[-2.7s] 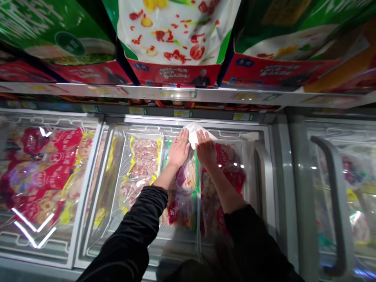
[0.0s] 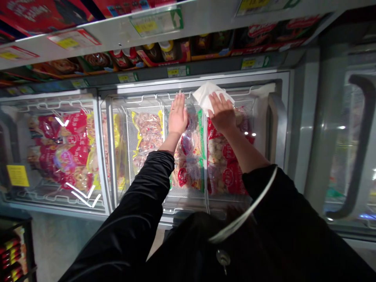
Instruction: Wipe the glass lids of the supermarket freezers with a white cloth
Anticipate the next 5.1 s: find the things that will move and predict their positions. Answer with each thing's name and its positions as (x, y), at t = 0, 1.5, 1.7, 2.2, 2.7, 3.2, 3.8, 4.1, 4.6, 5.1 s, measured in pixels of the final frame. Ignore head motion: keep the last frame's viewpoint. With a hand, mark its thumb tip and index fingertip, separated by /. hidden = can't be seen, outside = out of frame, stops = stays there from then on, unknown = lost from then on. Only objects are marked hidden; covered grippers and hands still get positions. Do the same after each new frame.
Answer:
white cloth: (211, 97) (203, 132) (214, 128) (207, 134) (198, 149) (207, 166) (208, 176) (213, 185) (213, 190) (214, 193)
left hand: (186, 106)/(184, 92) (193, 145)/(194, 131) (191, 149)/(190, 135) (185, 164)/(186, 148) (186, 170)/(188, 156) (195, 175)/(194, 162) (194, 174)/(193, 162) (193, 173)/(191, 162) (190, 191)/(187, 178) (191, 204)/(189, 192)
right hand: (210, 110)/(210, 96) (203, 144)/(199, 132) (212, 143)/(210, 130) (208, 146)/(207, 136) (199, 159)/(197, 148) (207, 176)/(202, 164) (207, 186)/(201, 174) (214, 197)/(208, 184) (213, 201)/(209, 188) (214, 203)/(211, 191)

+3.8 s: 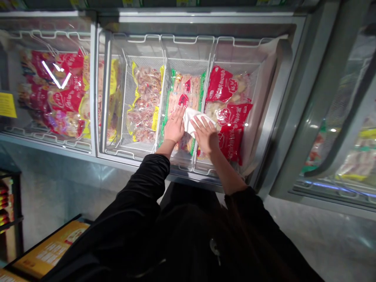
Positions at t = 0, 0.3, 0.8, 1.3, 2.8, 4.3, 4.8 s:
white cloth: (198, 122) (201, 132) (200, 137) (201, 141) (197, 156) (209, 161) (211, 159)
left hand: (185, 120)/(186, 108) (184, 120)/(184, 108) (177, 136)/(176, 124) (177, 153)/(176, 141) (179, 164)/(179, 152) (191, 161)/(192, 148) unknown
right hand: (195, 131)/(191, 120) (200, 144)/(197, 132) (198, 148)/(197, 136) (199, 152)/(198, 140) (195, 166)/(194, 153) (200, 166)/(194, 154) (204, 163)/(201, 151)

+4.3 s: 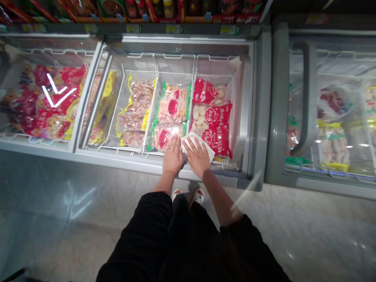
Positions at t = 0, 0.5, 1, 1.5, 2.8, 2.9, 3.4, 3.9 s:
white cloth: (197, 146) (200, 145) (204, 149) (206, 154) (203, 137) (203, 135) (205, 131) (205, 130)
right hand: (189, 153)/(183, 141) (193, 150)/(189, 138) (196, 154)/(192, 142) (199, 161)/(194, 148) (194, 144)/(188, 133) (196, 140)/(190, 130) (196, 136)/(191, 126) (194, 135)/(191, 125)

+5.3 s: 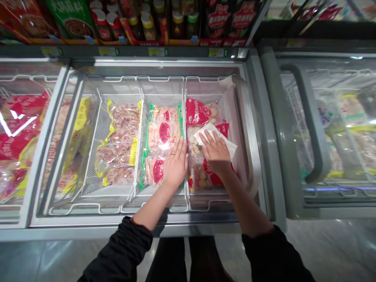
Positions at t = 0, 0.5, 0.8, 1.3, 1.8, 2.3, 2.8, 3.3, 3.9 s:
white cloth: (214, 140) (208, 133) (212, 145) (217, 127) (215, 118) (209, 116) (202, 108) (199, 104) (200, 97)
left hand: (185, 156)/(189, 140) (184, 135)/(184, 122) unknown
right hand: (204, 146)/(200, 135) (199, 139)/(193, 128) (203, 151)/(198, 138) (208, 133)/(202, 121) (206, 124)/(200, 113) (200, 121)/(194, 112) (194, 114)/(188, 105) (190, 110)/(185, 101) (192, 102)/(187, 94)

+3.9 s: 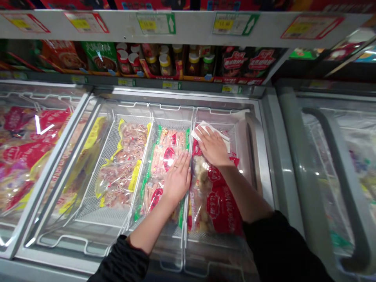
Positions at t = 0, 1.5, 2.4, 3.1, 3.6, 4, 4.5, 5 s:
white cloth: (210, 136) (209, 147) (220, 130) (218, 131) (224, 125) (214, 121) (213, 116) (207, 118)
left hand: (188, 170)/(192, 152) (188, 170)/(191, 153) (193, 138)/(196, 127) (193, 138)/(196, 128) (192, 138)/(196, 127) (193, 138)/(196, 127) (193, 138)/(197, 127) (193, 138)/(198, 125)
right hand: (201, 141)/(196, 131) (200, 153)/(195, 141) (211, 133)/(208, 122) (209, 134)/(206, 123) (214, 128)/(212, 117) (206, 124)/(203, 114) (205, 120)/(201, 110) (199, 120)/(195, 112)

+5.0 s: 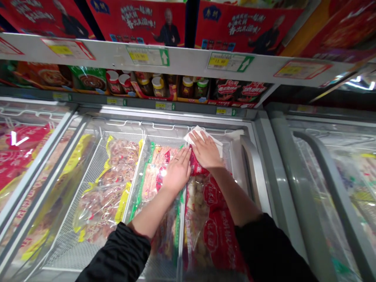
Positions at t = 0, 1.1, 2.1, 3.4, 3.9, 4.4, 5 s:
white cloth: (202, 141) (207, 133) (219, 140) (222, 143) (224, 139) (223, 130) (231, 131)
left hand: (188, 164)/(193, 149) (185, 139)/(186, 127) (186, 140)/(188, 126) (186, 140)/(187, 127) (191, 145)/(192, 133) (209, 153)/(211, 139) (209, 152)/(215, 136)
right hand: (194, 144)/(190, 134) (199, 136)/(196, 126) (210, 141)/(210, 130) (212, 148)/(209, 135) (216, 140)/(217, 129) (221, 134)/(218, 124) unknown

